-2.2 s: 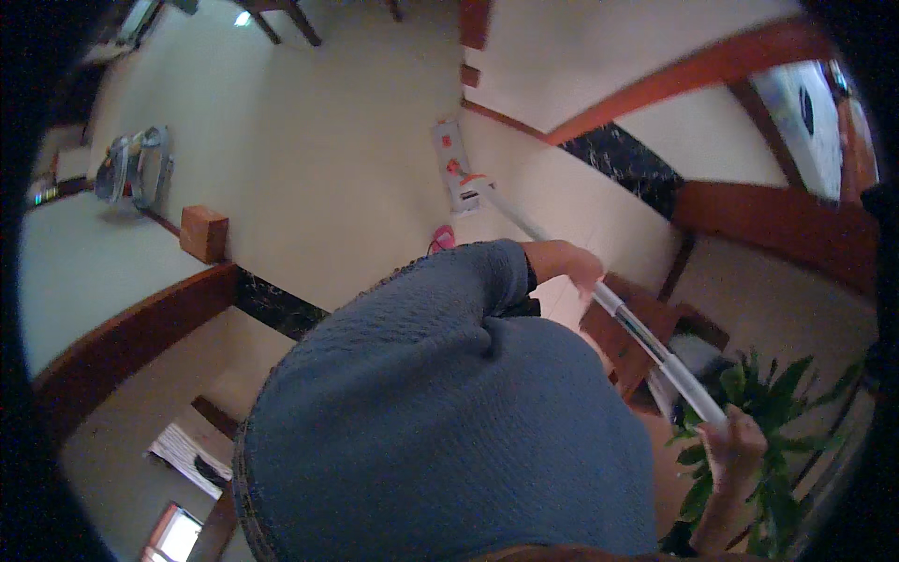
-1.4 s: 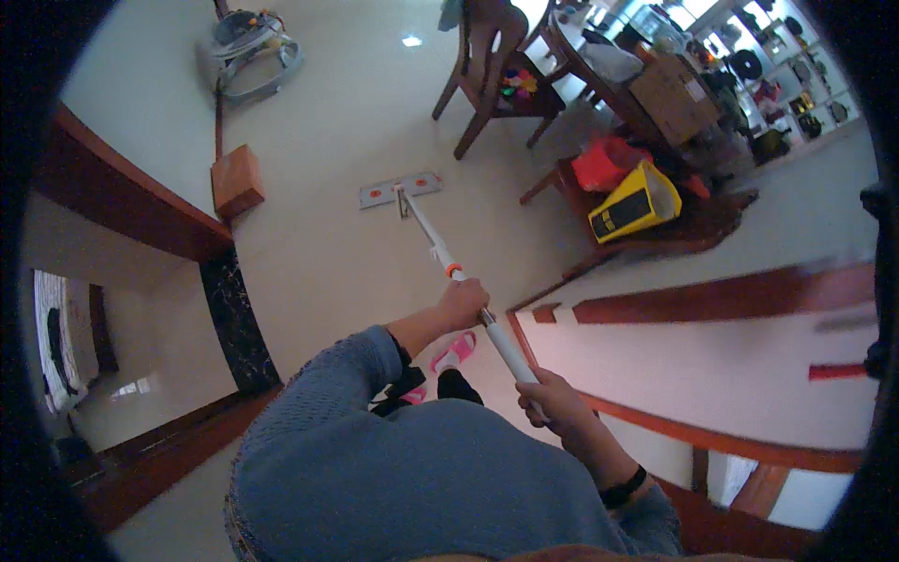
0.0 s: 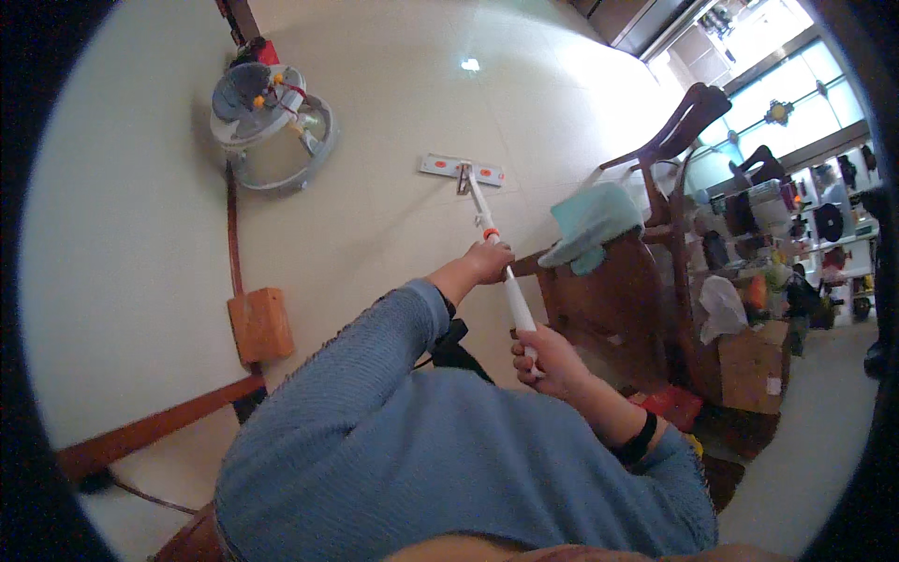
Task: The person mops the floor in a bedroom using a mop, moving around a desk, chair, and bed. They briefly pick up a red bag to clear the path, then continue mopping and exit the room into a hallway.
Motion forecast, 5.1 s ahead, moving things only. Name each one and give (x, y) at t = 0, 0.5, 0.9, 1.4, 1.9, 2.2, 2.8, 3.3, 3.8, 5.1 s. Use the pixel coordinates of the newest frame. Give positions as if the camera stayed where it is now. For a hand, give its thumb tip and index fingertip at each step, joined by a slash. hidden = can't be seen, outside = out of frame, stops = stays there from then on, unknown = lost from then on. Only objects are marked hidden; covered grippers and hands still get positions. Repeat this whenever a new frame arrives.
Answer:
flat mop with white and steel handle: (486, 222) (493, 76) (493, 9) outside outside outside outside outside outside outside
left hand: (504, 277)/(502, 270) (510, 131)/(507, 126) (513, 51)/(515, 50) (500, 1)/(503, 0) outside outside outside outside outside outside
right hand: (517, 332)/(517, 330) (522, 117)/(522, 124) (529, 9)/(530, 16) outside outside outside outside outside outside outside

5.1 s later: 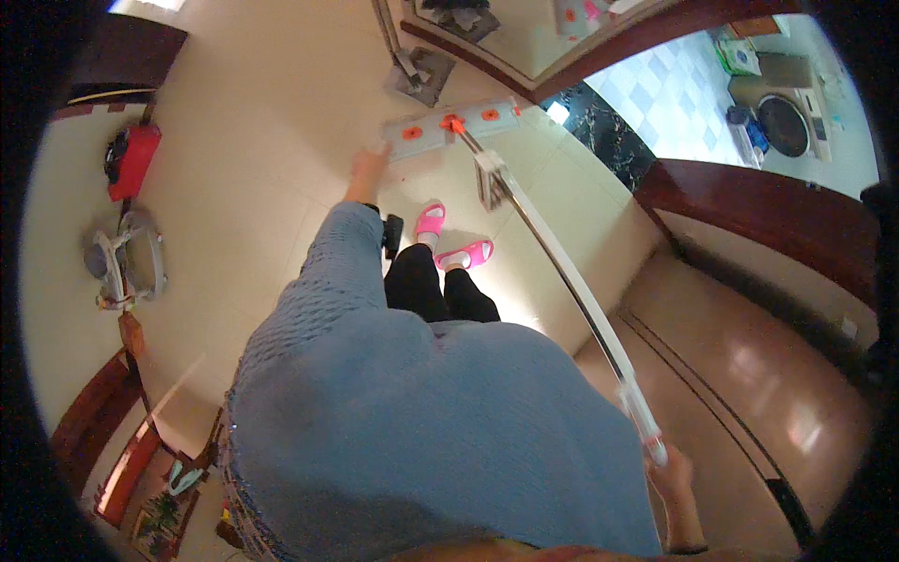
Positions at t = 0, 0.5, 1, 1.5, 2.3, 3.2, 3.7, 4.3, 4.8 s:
flat mop with white and steel handle: (534, 225) (538, 255) (508, 237) (535, 211) (564, 191) (563, 203) (560, 223) (641, 273) (683, 266)
left hand: (395, 145)/(372, 152) (409, 140)/(405, 139) (473, 190)/(465, 184) (564, 249)/(562, 261) (598, 211)/(576, 186) (570, 183)/(566, 185) (552, 175)/(549, 181) (572, 164)/(582, 180) (642, 230)/(632, 248)
right hand: (650, 456)/(657, 452) (633, 487)/(639, 472) (541, 373)/(542, 373) (588, 372)/(596, 345) (677, 327)/(660, 323) (628, 310)/(616, 320) (641, 353)/(630, 361) (761, 526)/(752, 514) (771, 328)/(753, 315)

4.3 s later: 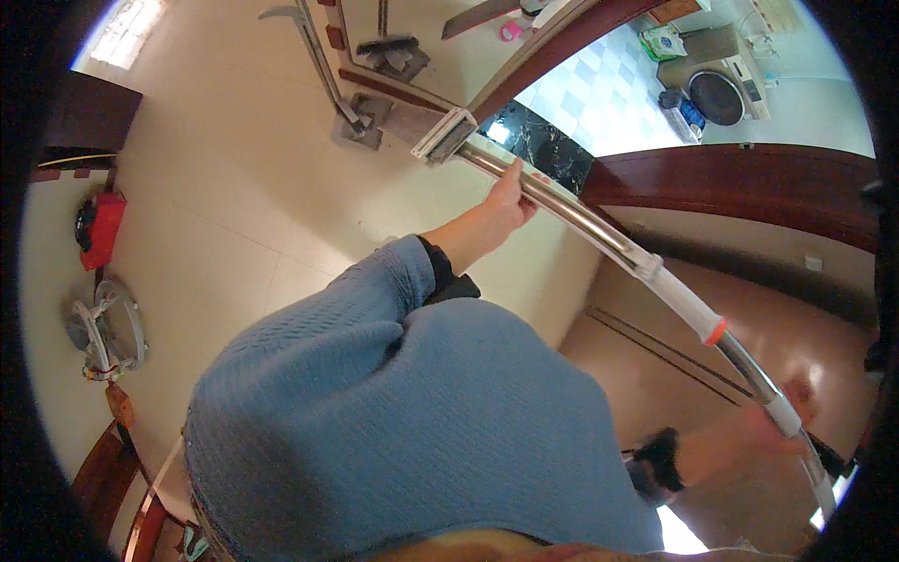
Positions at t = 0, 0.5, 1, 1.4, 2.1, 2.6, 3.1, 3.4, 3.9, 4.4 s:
flat mop with white and steel handle: (590, 228) (627, 217) (650, 237) (644, 238) (642, 228) (638, 217) (633, 214) (641, 225) (633, 217) (623, 216)
left hand: (515, 159)/(526, 171) (580, 188)/(577, 207) (528, 181)/(523, 123) (404, 115)/(384, 103) (381, 97)/(391, 98) (371, 103)/(373, 100) (358, 85)/(367, 84) (367, 95)/(376, 95) (363, 77)/(371, 80) (336, 93)/(333, 91)
right hand: (784, 418)/(769, 410) (723, 246)/(702, 240) (796, 333)/(774, 333) (807, 351)/(785, 345) (800, 364)/(783, 352) (796, 348)/(779, 338) (795, 333)/(779, 323) (792, 346)/(776, 336) (792, 336)/(775, 332) (769, 328)/(757, 319)

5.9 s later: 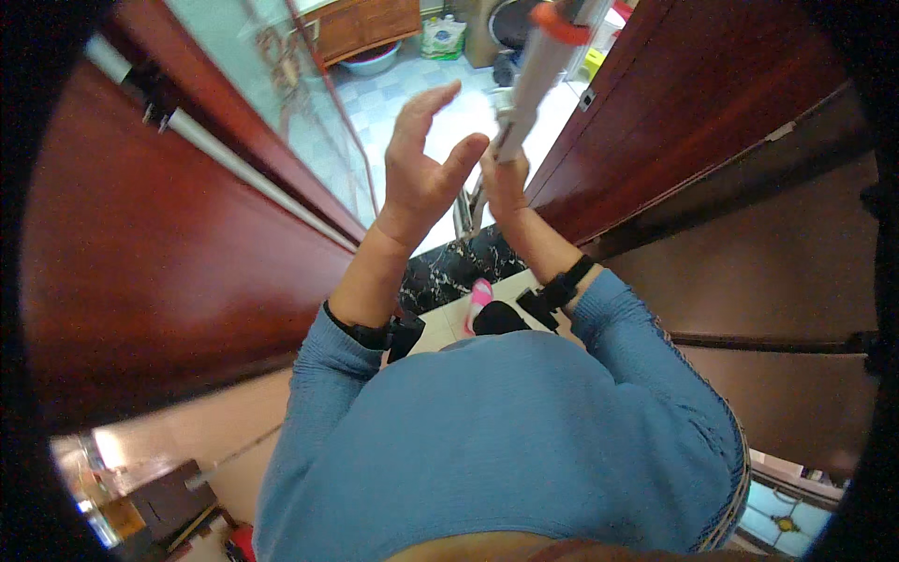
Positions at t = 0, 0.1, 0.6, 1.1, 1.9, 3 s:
flat mop with white and steel handle: (514, 129) (492, 107) (455, 31) outside outside (730, 44)
left hand: (486, 140)/(451, 88) (507, 85)/(465, 34) outside outside (679, 27)/(675, 22) (726, 66)/(729, 65)
right hand: (476, 141)/(488, 144) (460, 135)/(475, 135) (438, 85)/(453, 73) outside outside (743, 25)/(745, 29)

